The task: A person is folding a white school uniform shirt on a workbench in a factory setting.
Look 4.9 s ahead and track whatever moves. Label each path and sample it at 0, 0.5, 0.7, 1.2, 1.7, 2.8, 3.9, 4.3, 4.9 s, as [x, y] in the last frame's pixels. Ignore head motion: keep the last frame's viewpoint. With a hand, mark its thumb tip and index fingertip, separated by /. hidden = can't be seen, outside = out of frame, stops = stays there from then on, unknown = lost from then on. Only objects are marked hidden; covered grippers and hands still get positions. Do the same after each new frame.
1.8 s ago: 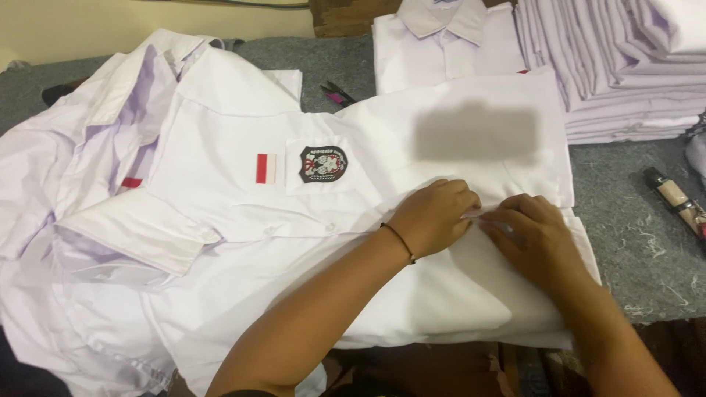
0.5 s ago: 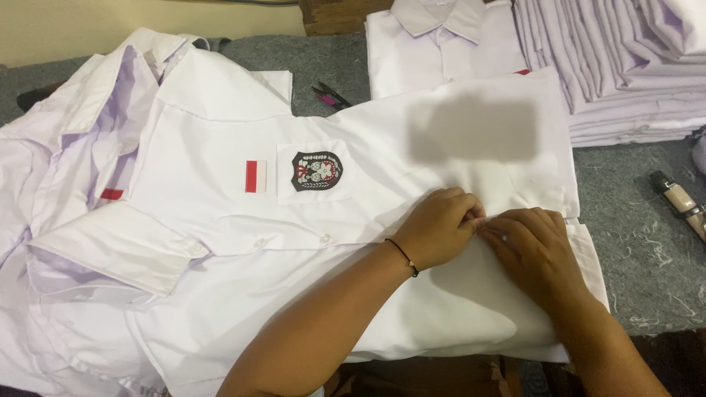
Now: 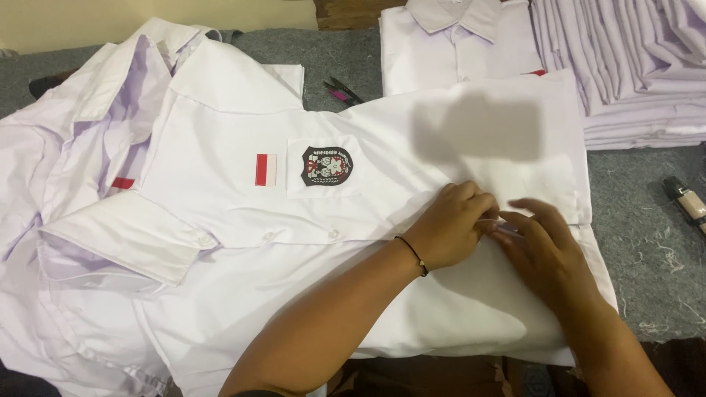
left hand: [491, 221]/[491, 220] [490, 224]/[487, 228] [489, 225]/[489, 230] [482, 227]/[487, 232] [476, 225]/[488, 231] [492, 230]/[492, 233] [402, 316]/[418, 292] [240, 286]/[242, 261] [237, 215]/[228, 190]
right hand: [501, 235]/[504, 215] [498, 234]/[500, 225] [497, 234]/[500, 232] [502, 233]/[502, 231] [504, 232]/[501, 229] [506, 232]/[497, 234] [539, 215]/[565, 236] [547, 218]/[569, 223] [585, 206]/[594, 220]

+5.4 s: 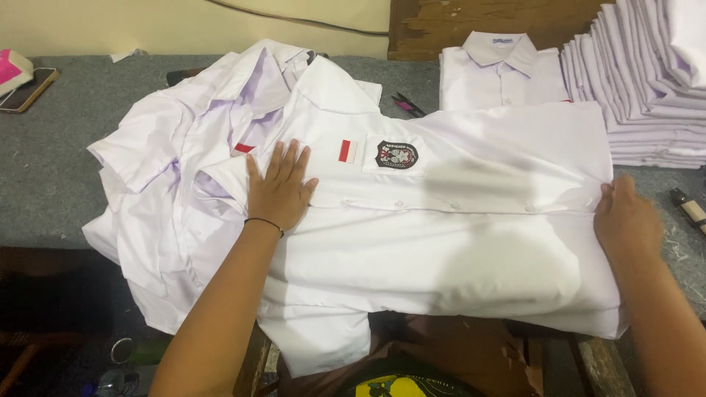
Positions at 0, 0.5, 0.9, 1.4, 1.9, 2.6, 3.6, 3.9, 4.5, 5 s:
left hand: [313, 179]/[305, 149] [307, 186]/[296, 158] [304, 188]/[294, 158] [279, 247]/[255, 224] [269, 252]/[254, 235] [253, 273]/[264, 251] [238, 183]/[234, 164] [236, 185]/[248, 171] [246, 194]/[258, 191] [266, 217]/[277, 193]
right hand: [608, 188]/[614, 203] [601, 189]/[615, 209] [603, 193]/[616, 211] [605, 199]/[619, 221] [623, 198]/[637, 224] [647, 231]/[657, 239] [285, 201]/[278, 203] [318, 183]/[313, 193] [321, 173]/[318, 180] [318, 173]/[321, 168]

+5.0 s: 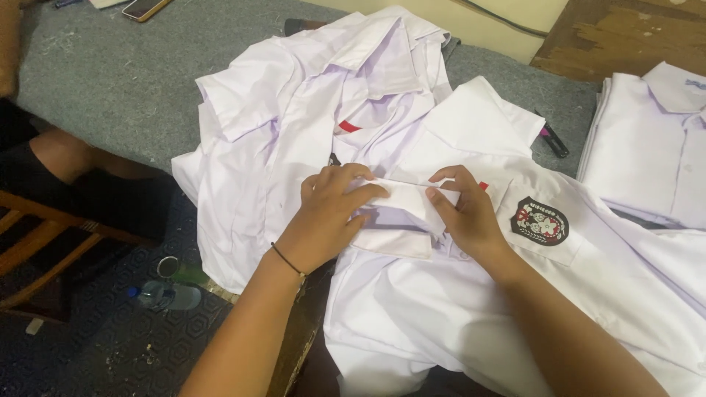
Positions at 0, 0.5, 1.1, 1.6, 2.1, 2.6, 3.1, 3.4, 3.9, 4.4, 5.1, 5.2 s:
left hand: [362, 220]/[383, 199] [359, 192]/[365, 193] [335, 191]/[335, 186] [362, 194]/[374, 188] [352, 212]/[372, 200] [366, 229]/[383, 189] [370, 192]/[370, 191] [381, 201]/[366, 170] [378, 205]/[387, 189] [366, 222]/[392, 203] [383, 222]/[391, 211] [387, 226]/[393, 217]
right hand: [433, 188]/[435, 182] [414, 219]/[417, 210] [418, 225]/[431, 221] [430, 200]/[416, 191] [437, 193]/[422, 192] [428, 207]/[419, 202] [419, 208]/[422, 209] [428, 196]/[426, 197] [443, 181]/[441, 184] [451, 183]/[445, 184] [430, 209]/[433, 208] [430, 211]/[432, 208]

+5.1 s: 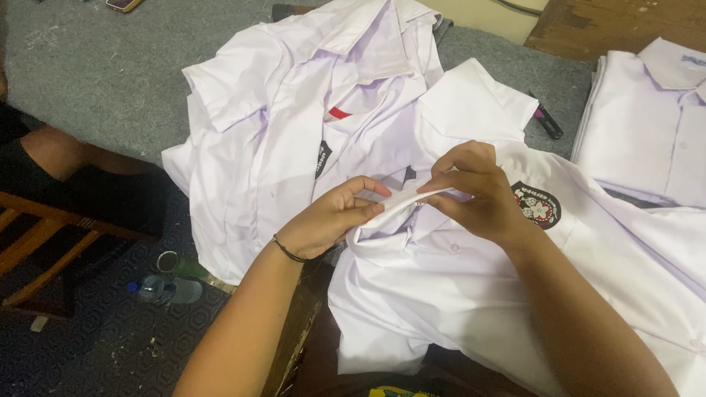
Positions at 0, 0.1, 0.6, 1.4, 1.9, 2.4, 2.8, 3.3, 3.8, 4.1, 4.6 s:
left hand: [374, 209]/[383, 198] [379, 212]/[385, 203] [392, 206]/[393, 180] [370, 199]/[377, 178] [342, 170]/[351, 172] [330, 179]/[338, 171] [341, 192]/[334, 177] [357, 184]/[347, 171] [336, 203]/[333, 187] [329, 206]/[331, 191] [336, 192]/[336, 180]
right hand: [421, 193]/[423, 193] [421, 196]/[422, 192] [406, 187]/[416, 159] [411, 199]/[407, 199] [413, 208]/[401, 189] [409, 218]/[398, 199] [412, 210]/[410, 206] [393, 194]/[394, 166] [373, 173]/[360, 165] [370, 171]/[356, 166] [349, 184]/[336, 168]

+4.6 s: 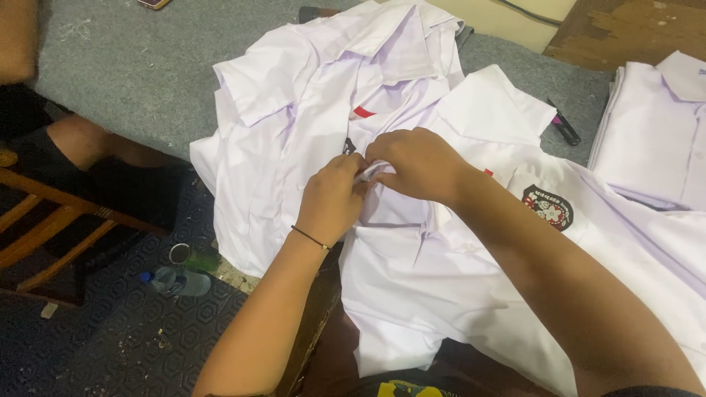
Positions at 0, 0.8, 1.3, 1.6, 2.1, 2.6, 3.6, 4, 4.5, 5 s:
left hand: [363, 185]/[363, 173] [357, 190]/[355, 179] [355, 191]/[358, 175] [353, 192]/[357, 172] [360, 244]/[364, 224] [346, 213]/[342, 215] [366, 230]/[349, 225] [357, 229]/[345, 221] [355, 238]/[345, 236] [382, 184]/[391, 176]
right hand: [377, 177]/[364, 162] [377, 174]/[382, 170] [387, 174]/[387, 168] [384, 171]/[381, 161] [395, 256]/[393, 234] [414, 243]/[418, 239] [408, 247]/[424, 249] [414, 247]/[429, 248] [425, 234]/[417, 223] [433, 174]/[423, 163]

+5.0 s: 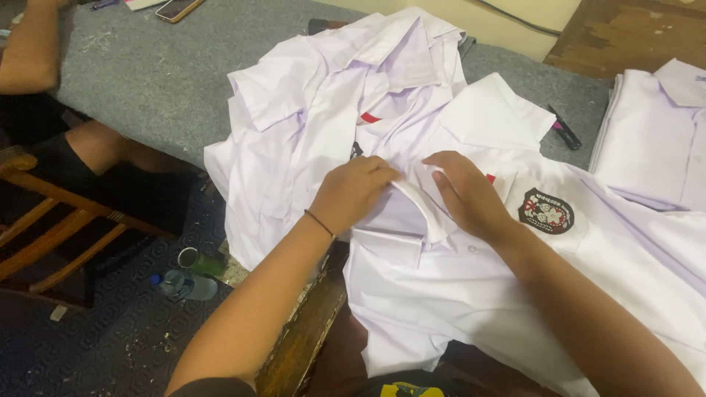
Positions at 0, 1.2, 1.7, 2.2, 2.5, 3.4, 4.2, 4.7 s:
left hand: [386, 184]/[395, 176] [357, 157]/[377, 163] [398, 170]/[384, 159] [377, 149]/[382, 148] [374, 158]/[374, 151] [412, 203]/[402, 164] [354, 229]/[346, 228] [349, 226]/[334, 231]
right hand: [434, 174]/[425, 164] [414, 245]/[401, 216] [417, 246]/[401, 217] [418, 247]/[401, 218] [415, 246]/[400, 219] [412, 248]/[400, 218] [406, 261]/[387, 242] [405, 257]/[385, 238]

